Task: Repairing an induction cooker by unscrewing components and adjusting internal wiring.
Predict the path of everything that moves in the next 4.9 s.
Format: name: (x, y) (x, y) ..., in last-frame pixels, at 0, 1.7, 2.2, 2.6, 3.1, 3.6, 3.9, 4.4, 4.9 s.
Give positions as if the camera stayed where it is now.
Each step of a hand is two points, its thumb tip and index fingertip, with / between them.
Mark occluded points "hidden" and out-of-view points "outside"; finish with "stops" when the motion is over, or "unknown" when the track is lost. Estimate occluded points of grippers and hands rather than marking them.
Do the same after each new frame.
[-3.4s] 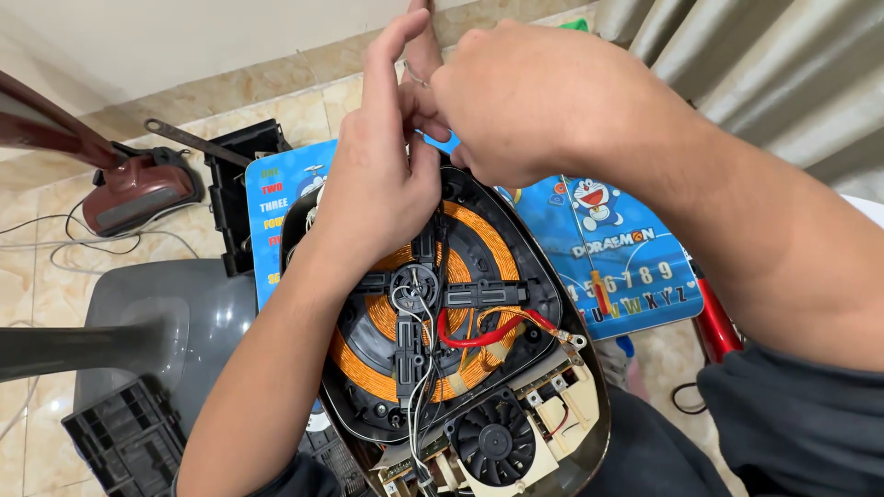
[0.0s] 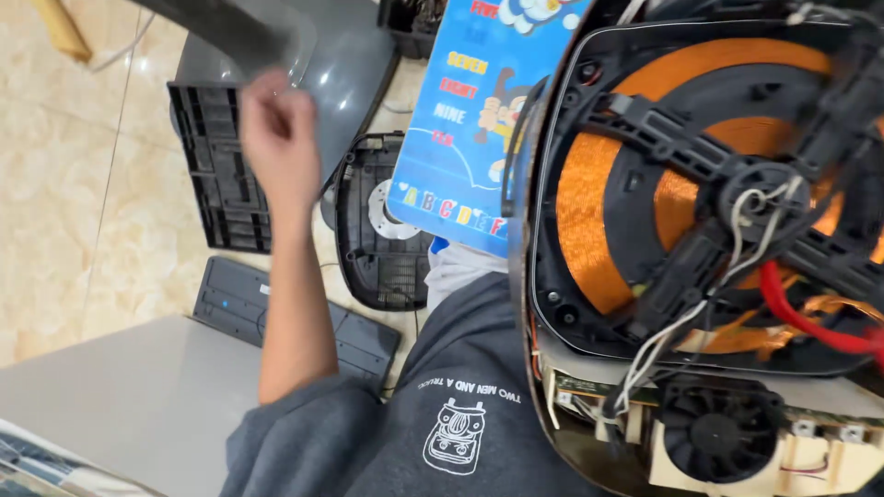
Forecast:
left hand: (299, 96)/(290, 83) (411, 221)/(412, 209) (423, 215)/(422, 209) (437, 223)/(437, 217) (438, 227)/(438, 219) (433, 219)/(430, 211) (420, 216)/(415, 209) stops

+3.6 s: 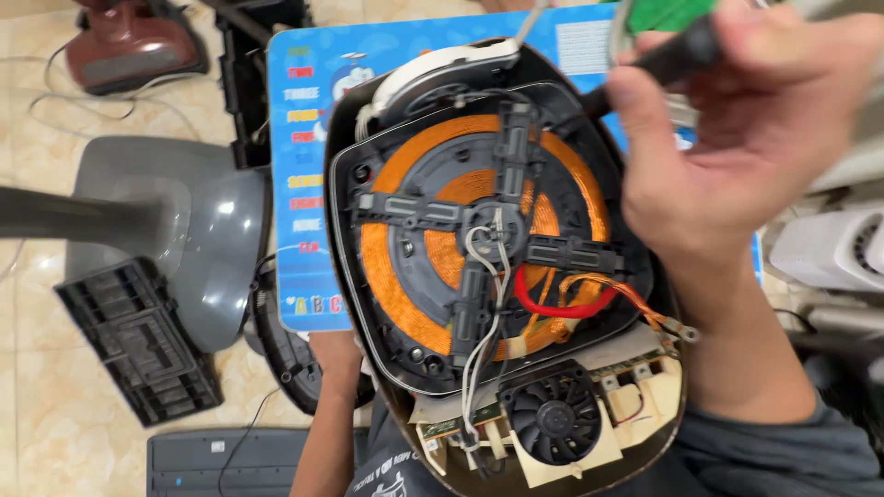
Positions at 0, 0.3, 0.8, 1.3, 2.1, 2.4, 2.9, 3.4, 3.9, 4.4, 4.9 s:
black-handled screwdriver: (635, 77) (637, 92) (627, 82) (654, 54) (605, 114) (599, 88) (595, 87) (591, 86) hidden hidden hidden
left hand: (360, 311)/(355, 305) (347, 314)/(341, 309) (346, 314)/(337, 310) (347, 312)/(338, 308) (166, 315)/(171, 295) (334, 374)/(343, 317) (361, 380)/(392, 361) (364, 374)/(395, 358) stops
right hand: (623, 61)/(734, 29) (660, 66)/(676, 46) (654, 68)/outside (639, 31)/outside (654, 83)/(656, 76) (604, 93)/(667, 61) (609, 94)/(630, 106) (627, 84)/(703, 72) (641, 84)/(641, 89) (625, 85)/(628, 71) (655, 68)/(685, 88)

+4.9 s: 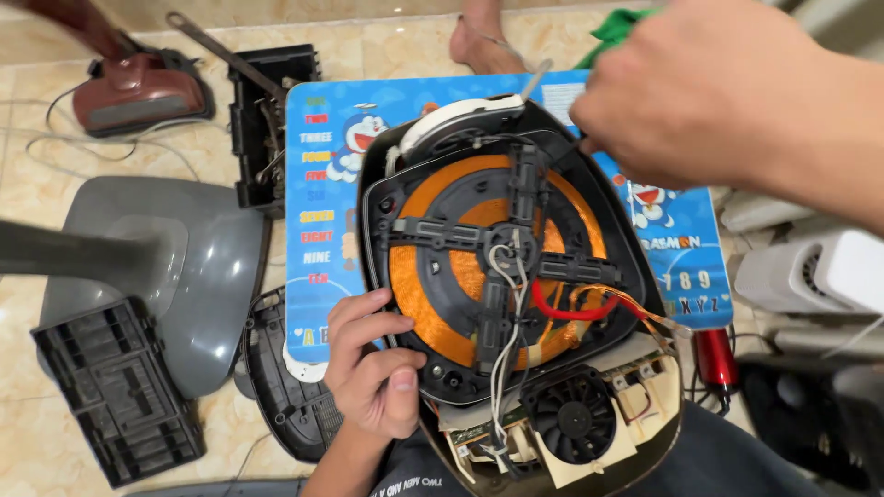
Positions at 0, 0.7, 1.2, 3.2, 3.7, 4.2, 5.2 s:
right hand: (634, 117)/(658, 132) (592, 128)/(610, 157) (614, 126)/(625, 128) unknown

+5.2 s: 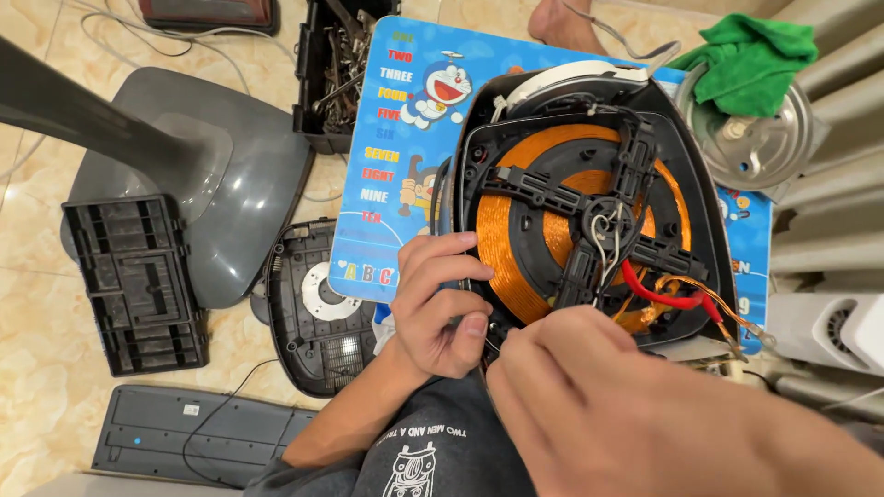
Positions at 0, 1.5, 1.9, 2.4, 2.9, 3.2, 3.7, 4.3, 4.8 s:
left hand: (474, 319)/(483, 313) (530, 362)/(525, 334) (542, 391)/(567, 407) (655, 425)/(557, 440) (649, 403)/(628, 418) (687, 355)/(575, 398) (646, 404)/(619, 415) (626, 365)/(573, 400) (651, 372)/(580, 408)
right hand: (531, 375)/(582, 385) (553, 406)/(567, 370) (700, 308)/(694, 255) (723, 197)/(692, 204) stops

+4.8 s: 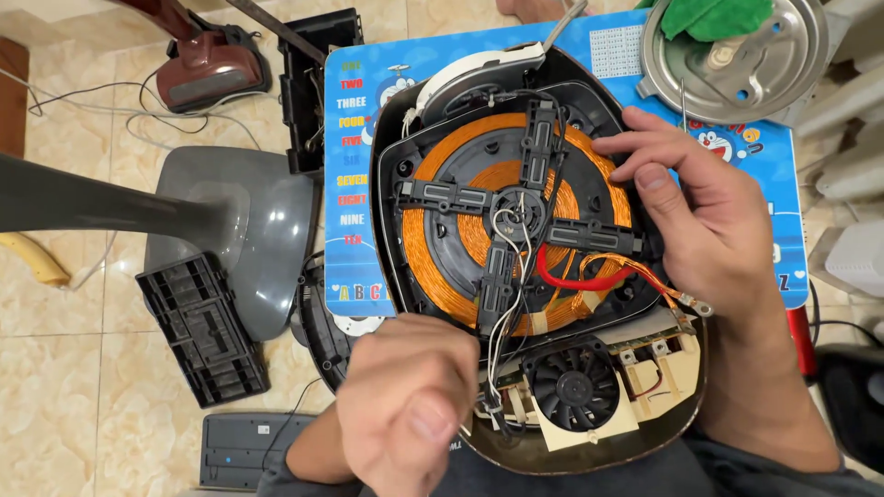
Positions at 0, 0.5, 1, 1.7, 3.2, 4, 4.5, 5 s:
left hand: (434, 398)/(442, 425) (412, 424)/(457, 420) (461, 398)/(430, 421) (406, 446)/(412, 459) (415, 402)/(435, 419) (415, 423)/(445, 428) (422, 419)/(460, 432) (419, 405)/(426, 425)

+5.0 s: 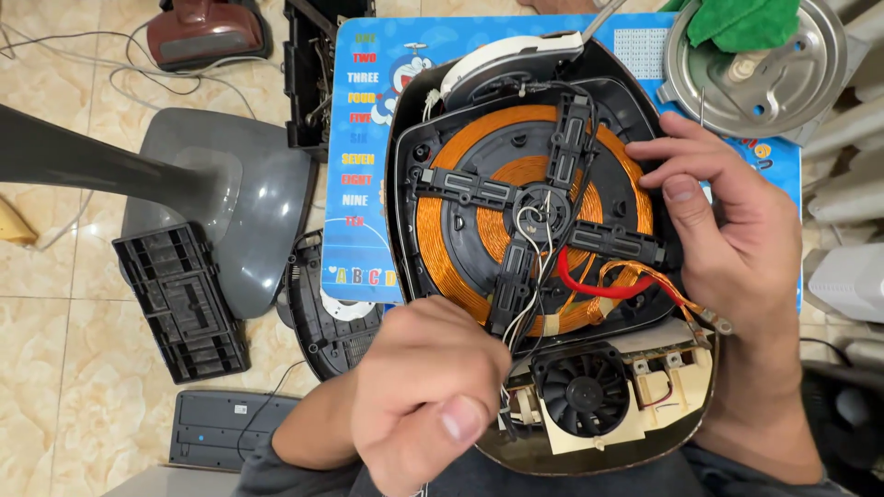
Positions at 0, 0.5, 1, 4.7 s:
left hand: (477, 409)/(464, 426) (453, 413)/(495, 431) (546, 435)/(509, 441) (244, 177)/(252, 184)
right hand: (673, 171)/(647, 183) (674, 174)/(647, 184) (668, 188)/(645, 197) (845, 60)/(789, 16)

